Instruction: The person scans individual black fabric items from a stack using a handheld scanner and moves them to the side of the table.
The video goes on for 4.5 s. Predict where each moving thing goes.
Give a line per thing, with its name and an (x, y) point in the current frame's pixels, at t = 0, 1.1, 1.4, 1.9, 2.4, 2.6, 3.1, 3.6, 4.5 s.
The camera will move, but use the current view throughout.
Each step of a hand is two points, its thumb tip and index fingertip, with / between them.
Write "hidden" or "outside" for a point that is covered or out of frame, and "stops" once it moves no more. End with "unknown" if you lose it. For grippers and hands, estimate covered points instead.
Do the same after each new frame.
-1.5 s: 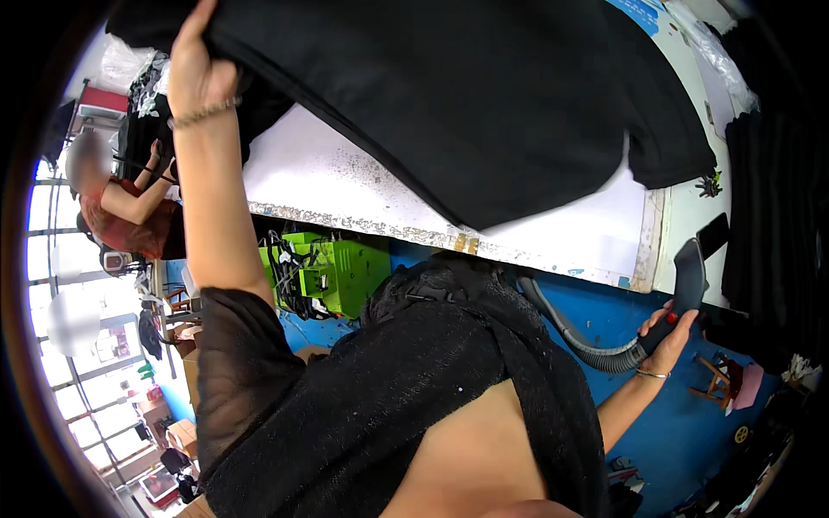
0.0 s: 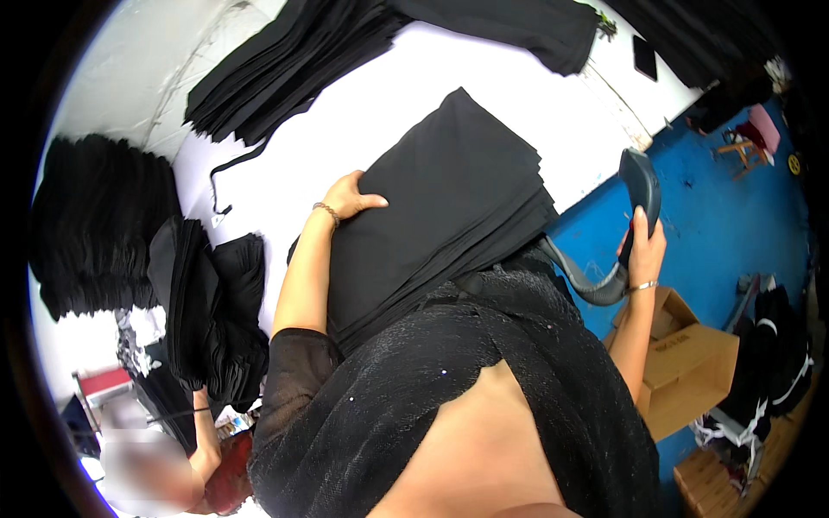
stack of black fabric garments: (434, 214) (421, 211) (428, 239) (431, 224) (425, 228) (425, 228) (416, 241) (417, 235) (423, 230)
dark gray handheld scanner tool with hose: (641, 201) (564, 167) (512, 198) (537, 158) (540, 152) (528, 144) (542, 178) (530, 166) (540, 166)
left hand: (384, 201)/(368, 181) (428, 164)/(399, 137) (434, 194)/(404, 172) (499, 167)/(484, 157) (489, 174)/(477, 167) (485, 175)/(475, 168) (489, 183)/(478, 178) (478, 182)/(474, 178) (485, 167)/(472, 160)
right hand: (641, 205)/(634, 222) (564, 199)/(575, 191) (522, 220)/(541, 208) (549, 161)/(553, 185) (544, 154)/(554, 179) (536, 155)/(546, 178) (544, 183)/(551, 200) (536, 179)/(544, 199) (541, 163)/(545, 189)

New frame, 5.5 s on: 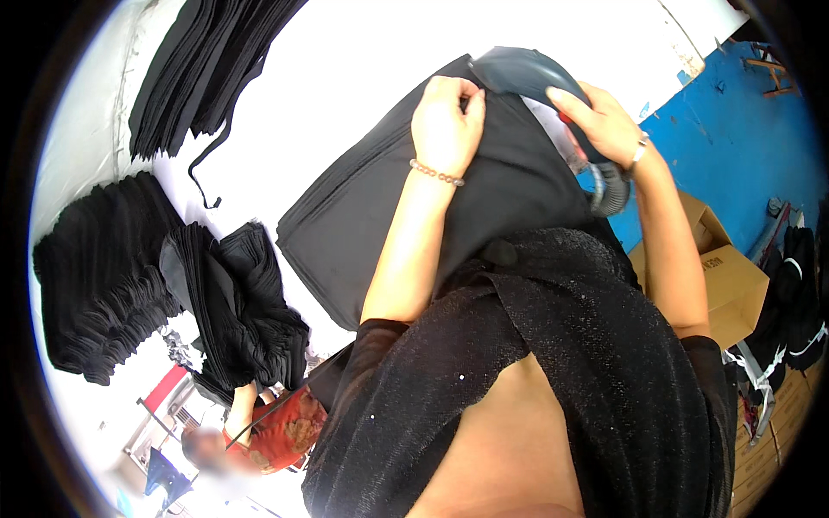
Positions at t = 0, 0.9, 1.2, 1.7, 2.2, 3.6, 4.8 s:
stack of black fabric garments: (421, 194) (423, 195) (420, 197) (421, 197) (421, 197) (433, 208) (437, 202)
dark gray handheld scanner tool with hose: (539, 80) (564, 101) (567, 112) (541, 79) (559, 112) (581, 133) (545, 90)
left hand: (480, 92)/(473, 93) (493, 108)/(473, 99) (486, 116)/(469, 112) (485, 105)/(473, 88) (484, 106)/(473, 99) (501, 122)/(492, 108) (482, 99)/(474, 93)
right hand: (553, 93)/(568, 117) (569, 105)/(580, 134) (575, 110)/(584, 144) (558, 94)/(568, 122) (565, 123)/(575, 140) (585, 133)/(588, 159) (560, 107)/(567, 128)

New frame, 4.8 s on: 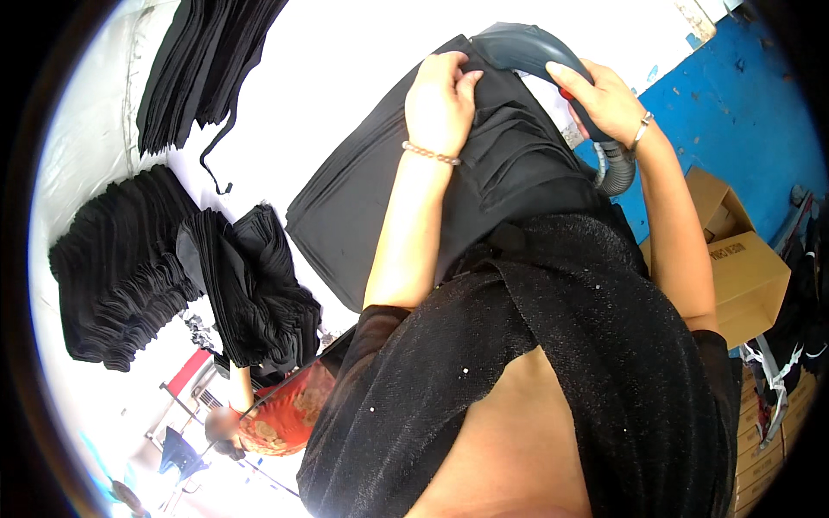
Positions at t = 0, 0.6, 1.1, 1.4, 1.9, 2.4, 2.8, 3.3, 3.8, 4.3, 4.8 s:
stack of black fabric garments: (431, 176) (426, 181) (421, 200) (422, 201) (429, 193) (426, 194) (425, 197) (426, 194) (428, 191) (427, 194) (430, 198)
dark gray handheld scanner tool with hose: (539, 54) (535, 56) (535, 68) (534, 65) (556, 102) (533, 59) (533, 64) (567, 101) (534, 58) (558, 90) (529, 55)
left hand: (472, 68)/(464, 62) (470, 87)/(458, 86) (475, 109)/(465, 106) (465, 93)/(453, 76) (481, 93)/(466, 76) (464, 76)/(453, 65) (490, 102)/(469, 83) (474, 111)/(471, 112) (474, 88)/(461, 84) (477, 86)/(463, 84) (478, 95)/(465, 92)
right hand: (555, 71)/(568, 95) (546, 69)/(564, 96) (542, 90)/(561, 103) (546, 96)/(568, 114) (554, 107)/(572, 118) (548, 91)/(570, 110) (550, 91)/(571, 111) (569, 107)/(587, 130) (547, 80)/(566, 104) (563, 94)/(582, 120) (545, 70)/(565, 98)

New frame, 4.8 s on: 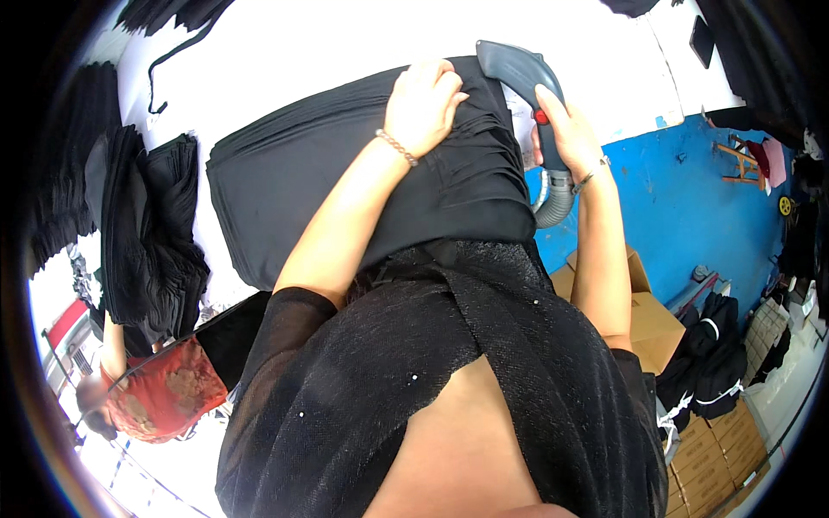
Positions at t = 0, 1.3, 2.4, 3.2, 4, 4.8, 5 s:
stack of black fabric garments: (376, 175) (383, 169) (384, 161) (375, 161) (374, 165) (383, 156) (385, 159)
dark gray handheld scanner tool with hose: (528, 78) (544, 105) (526, 76) (533, 86) (545, 121) (531, 101) (532, 105)
left hand: (462, 95)/(453, 87) (441, 75)/(434, 79) (463, 82)/(456, 79) (460, 83)/(448, 72) (454, 95)/(448, 83) (432, 81)/(433, 84) (453, 89)/(450, 79)
right hand: (538, 94)/(539, 124) (548, 104)/(548, 133) (534, 97)/(532, 128) (547, 92)/(542, 128) (553, 117)/(553, 151) (539, 113)/(537, 140) (540, 111)/(540, 141)

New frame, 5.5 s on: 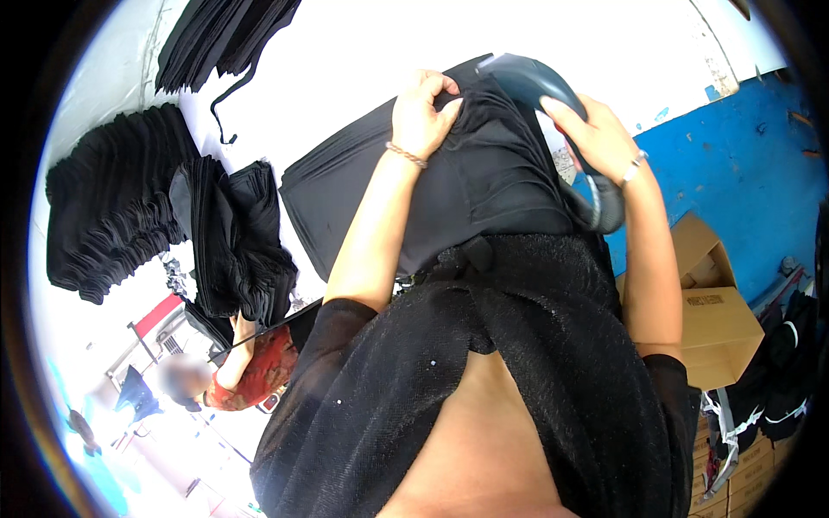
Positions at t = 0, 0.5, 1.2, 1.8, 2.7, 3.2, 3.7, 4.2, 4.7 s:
dark gray handheld scanner tool with hose: (539, 87) (554, 101) (547, 98) (542, 88) (541, 91) (550, 111) (537, 90) (552, 81) (533, 96)
left hand: (459, 98)/(449, 92) (471, 120)/(468, 121) (469, 100)/(459, 105) (477, 97)/(471, 85) (474, 98)/(461, 92) (471, 100)/(464, 89) (469, 99)/(458, 88) (470, 99)/(462, 91) (460, 100)/(451, 87)
right hand: (545, 105)/(560, 132) (559, 121)/(571, 142) (548, 114)/(565, 137) (551, 109)/(571, 140) (551, 112)/(570, 140) (553, 118)/(570, 143) (544, 111)/(566, 136) (549, 97)/(561, 121) (543, 124)/(563, 130)

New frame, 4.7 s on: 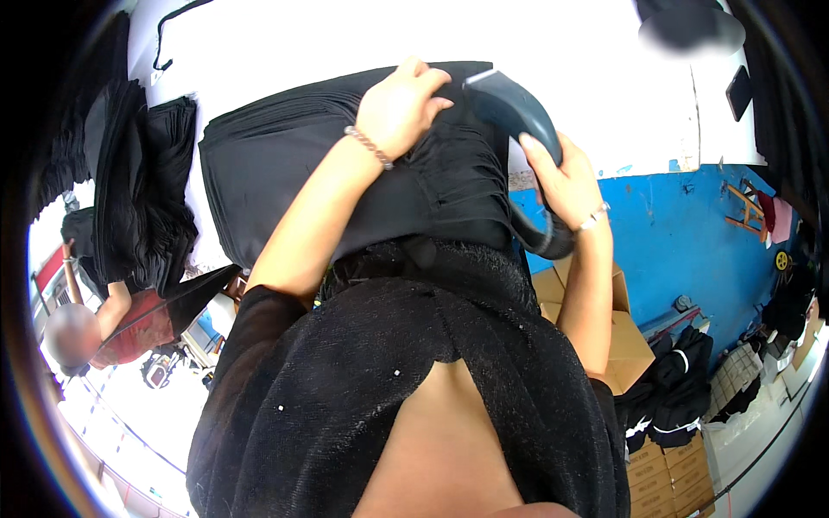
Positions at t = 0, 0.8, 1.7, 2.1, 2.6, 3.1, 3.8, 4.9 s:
stack of black fabric garments: (356, 163) (364, 164) (364, 167) (375, 161) (365, 165) (368, 165) (357, 168) (353, 166)
dark gray handheld scanner tool with hose: (522, 117) (528, 139) (525, 93) (563, 96) (529, 145) (548, 108) (502, 94) (503, 112)
left hand: (446, 93)/(442, 77) (442, 118)/(440, 107) (466, 87)/(467, 69) (459, 82)/(464, 77) (458, 92)/(449, 69) (453, 108)/(448, 107) (447, 89)/(435, 68) (440, 76)/(429, 58)
right hand: (526, 148)/(534, 156) (527, 157)/(530, 165) (527, 120)/(535, 137) (562, 123)/(553, 148) (525, 152)/(537, 165) (548, 131)/(547, 157) (496, 120)/(521, 142) (489, 124)/(524, 135)

